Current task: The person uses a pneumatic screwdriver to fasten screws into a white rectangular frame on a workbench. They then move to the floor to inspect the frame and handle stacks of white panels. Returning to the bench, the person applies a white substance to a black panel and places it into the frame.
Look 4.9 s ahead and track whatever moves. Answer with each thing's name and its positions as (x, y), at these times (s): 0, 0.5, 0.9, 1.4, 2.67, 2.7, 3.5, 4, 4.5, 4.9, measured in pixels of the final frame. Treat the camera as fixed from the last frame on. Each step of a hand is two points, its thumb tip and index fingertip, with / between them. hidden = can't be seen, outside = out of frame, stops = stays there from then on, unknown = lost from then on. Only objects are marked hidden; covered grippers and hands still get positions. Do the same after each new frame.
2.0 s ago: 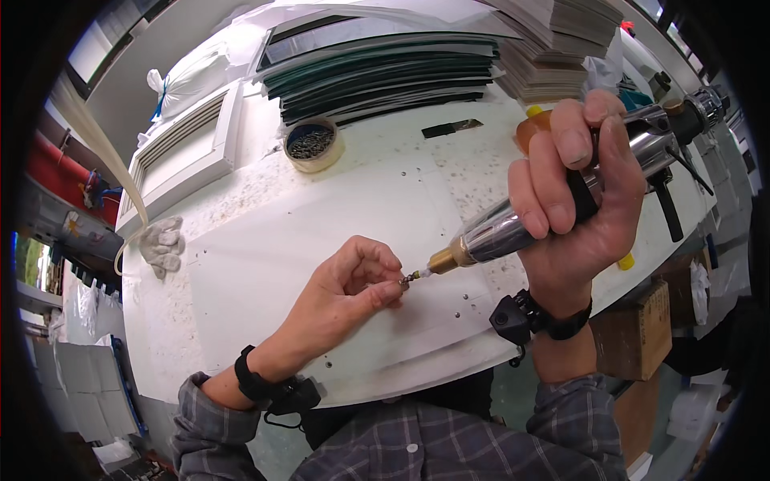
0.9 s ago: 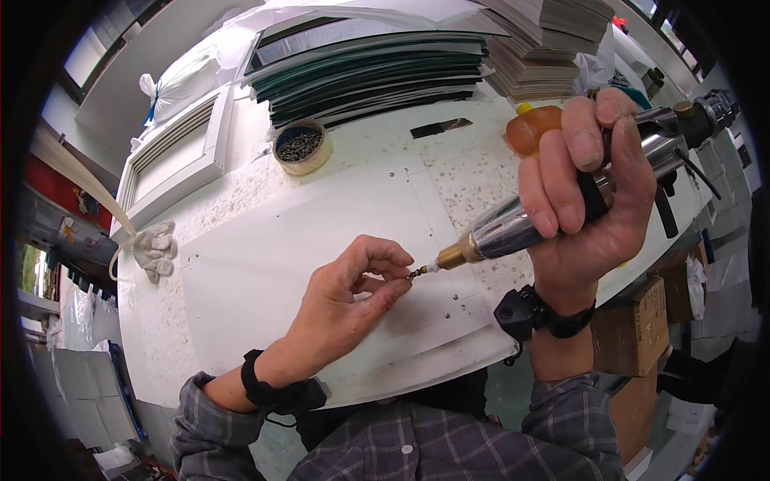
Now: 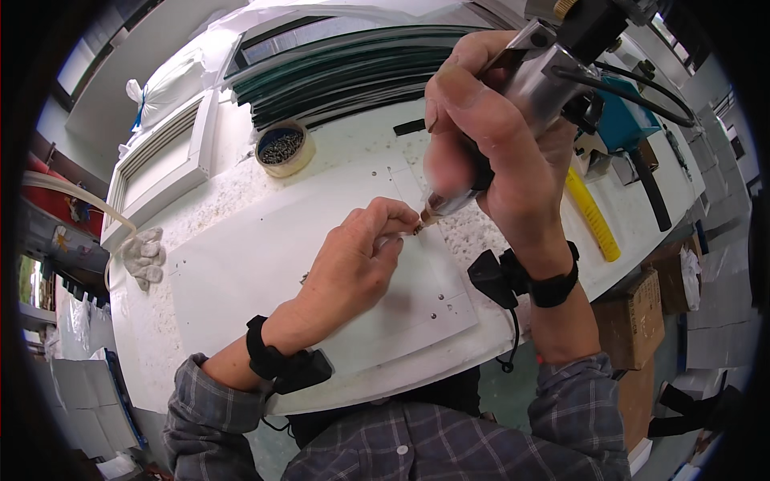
chrome pneumatic screwdriver: (511, 114) (470, 127) (505, 136) (516, 153) (533, 160) (534, 162) (546, 165) (549, 163) (490, 91) (425, 55)
small metal screw: hidden hidden (305, 280) (309, 274) (317, 255) (323, 258) (367, 271) (372, 266) (373, 229) (383, 177)
left hand: (397, 245)/(406, 222) (354, 232)/(368, 199) (288, 294)/(289, 271) (300, 282)/(297, 274) (307, 267)/(303, 257) (312, 270)/(308, 259) (360, 275)/(352, 259) (366, 271)/(356, 256) (364, 235)/(361, 216) (376, 188)/(381, 170)
right hand: (466, 65)/(460, 92) (389, 113)/(423, 115) (487, 63)/(459, 58) (535, 82)/(500, 77) (575, 91)/(534, 86) (580, 92)/(538, 87) (601, 96)/(561, 91) (608, 98)/(571, 93) (528, 11)/(483, 17) outside/(386, 30)

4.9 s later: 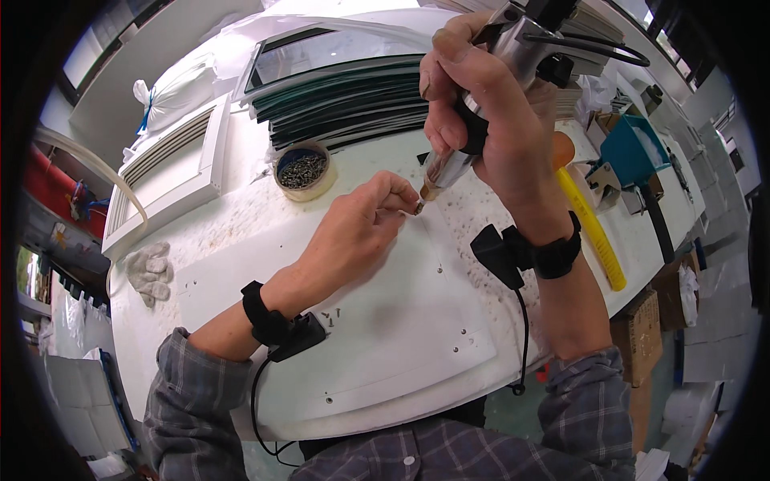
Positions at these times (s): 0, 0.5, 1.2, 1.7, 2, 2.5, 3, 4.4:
chrome pneumatic screwdriver: (484, 102) (465, 109) (510, 117) (528, 135) (537, 181) (488, 284) (507, 279) (453, 365)
small metal screw: (333, 340) (333, 340) (333, 340) (333, 340) (333, 340) (333, 340) (371, 354) (334, 386)
left hand: (403, 219)/(407, 201) (396, 214)/(408, 197) (326, 325)/(328, 310) (337, 324)/(335, 319) (332, 323)/(331, 320) (332, 359)/(328, 346) (348, 363)/(358, 351) (311, 400)/(305, 387)
right hand: (444, 33)/(443, 67) (425, 37)/(428, 77) (514, 6)/(476, 61) outside/(512, 65) (595, 62)/(501, 70) (525, 192)/(466, 205) (556, 189)/(492, 195) (549, 252)/(462, 302)

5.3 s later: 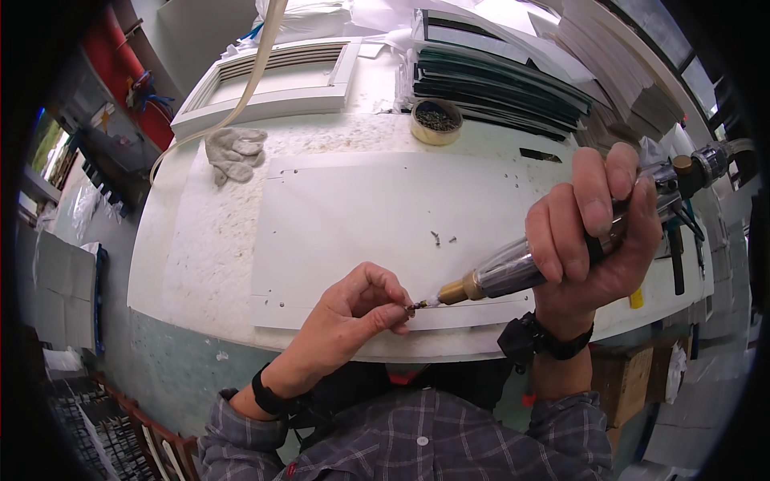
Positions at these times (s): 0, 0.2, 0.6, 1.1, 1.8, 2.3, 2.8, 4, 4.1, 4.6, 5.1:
chrome pneumatic screwdriver: (590, 243) (590, 243) (543, 238) (515, 243) (492, 253) (596, 182) (597, 178) (574, 146) (550, 108) (457, 62) (448, 65)
small metal screw: (433, 233) (433, 233) (433, 233) (433, 233) (433, 233) (433, 233) (434, 241) (416, 239) (414, 210) (409, 160) (407, 162)
left hand: (400, 310)/(398, 296) (402, 307)/(396, 293) (400, 307)/(410, 295) (399, 304)/(411, 293) (387, 332)/(396, 304) (407, 249)/(415, 234) (417, 241)/(414, 235) (409, 237)/(406, 224) (404, 213)/(403, 198) (390, 167)/(400, 160) (386, 176)/(399, 161)
right hand: (649, 178)/(624, 183) (654, 180)/(625, 188) (544, 182)/(517, 189) (500, 213)/(489, 206) (388, 257)/(427, 241) (620, 108)/(584, 110) (627, 123)/(593, 123) (617, 89)/(578, 83) (573, 42)/(527, 47) (424, 21)/(422, 40) (416, 25)/(413, 44)

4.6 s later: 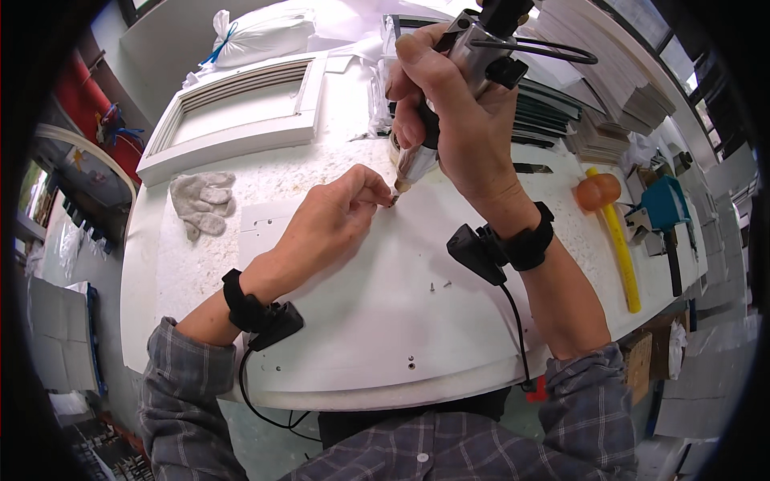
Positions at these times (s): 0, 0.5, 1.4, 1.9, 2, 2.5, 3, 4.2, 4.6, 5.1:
chrome pneumatic screwdriver: (445, 96) (433, 99) (491, 108) (629, 224) (624, 227) (516, 311) (325, 396) (161, 361) (158, 349) (154, 342)
small metal screw: (432, 287) (432, 287) (432, 287) (363, 309) (349, 313) (282, 330) (292, 361) (261, 355) (265, 354) (241, 383)
left hand: (372, 206)/(381, 196) (368, 217)/(380, 197) (381, 266)/(391, 245) (422, 288)/(418, 282) (417, 288)/(411, 281) (276, 339)/(269, 333) (275, 374)/(266, 359) (256, 354)/(254, 340) (250, 357)/(246, 339) (249, 361)/(242, 341)
right hand: (401, 44)/(398, 67) (390, 50)/(387, 72) (458, 43)/(437, 71) (658, 164)/(627, 163) (662, 166)/(629, 162) (640, 178)/(551, 202) (354, 283)/(248, 323) (108, 342)/(127, 323) (113, 340)/(134, 325) (117, 361)/(132, 339)

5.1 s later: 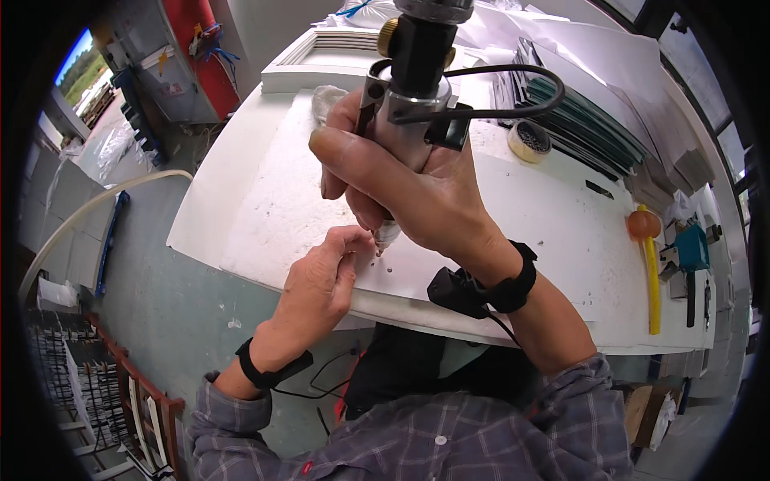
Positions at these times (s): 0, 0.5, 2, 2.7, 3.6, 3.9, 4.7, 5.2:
chrome pneumatic screwdriver: (399, 138) (664, 207) (618, 192) (485, 91) (415, 93) (410, 97) (657, 165) (655, 170)
small metal screw: (535, 242) (535, 242) (441, 261) (403, 198) (383, 194) (386, 196) hidden hidden
left hand: (353, 258)/(361, 233) (520, 238)/(520, 227) (439, 261)/(433, 248) (393, 206)/(392, 193) (364, 200)/(376, 176) (357, 197)/(371, 170) (520, 143)/(518, 142) (526, 145)/(525, 143)
right hand: (325, 137)/(338, 138) (683, 166)/(666, 162) (663, 137)/(626, 138) (486, 2)/(456, 37) (368, 62)/(382, 84) (353, 82)/(361, 110) (676, 131)/(657, 124) (672, 133)/(655, 126)

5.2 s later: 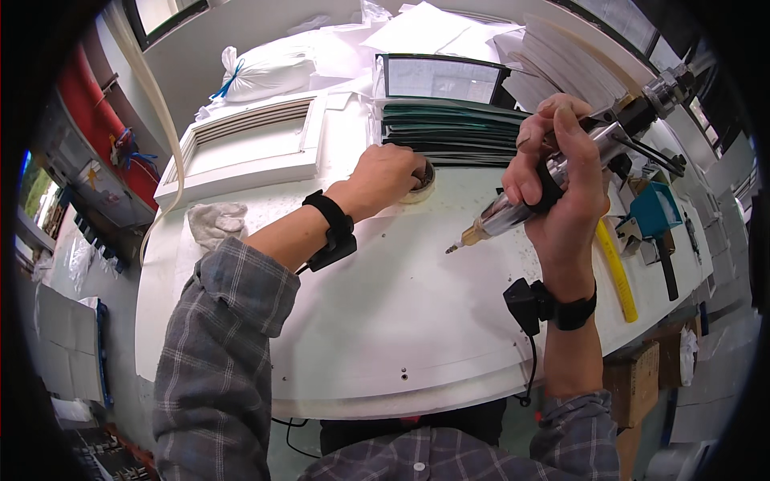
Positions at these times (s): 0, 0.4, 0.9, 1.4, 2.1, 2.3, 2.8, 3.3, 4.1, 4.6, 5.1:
chrome pneumatic screwdriver: (553, 180) (541, 181) (329, 179) (279, 195) (258, 202) (259, 201) (235, 189) (218, 183) (212, 197) (187, 219) (243, 224)
small metal screw: hidden hidden (291, 272) (298, 282) (295, 281) (296, 280) (289, 272) (273, 257) (251, 267) (267, 246) hidden
left hand: (413, 180)/(414, 176) (409, 166)/(408, 164) (273, 279)/(275, 267) (273, 294)/(273, 274) (269, 294)/(269, 275) (271, 294)/(269, 276) (265, 285)/(265, 266) (268, 264)/(270, 245) (248, 254)/(256, 233) (229, 316)/(239, 305) (252, 335)/(251, 310)
right hand: (569, 111)/(541, 109) (569, 109)/(532, 106) (331, 59)/(307, 100) (266, 87)/(262, 135) (235, 102)/(237, 139) (237, 103)/(234, 136) (202, 114)/(213, 143) (178, 146)/(188, 163) (175, 191)/(195, 196) (179, 245)/(185, 214) (233, 234)/(224, 204)

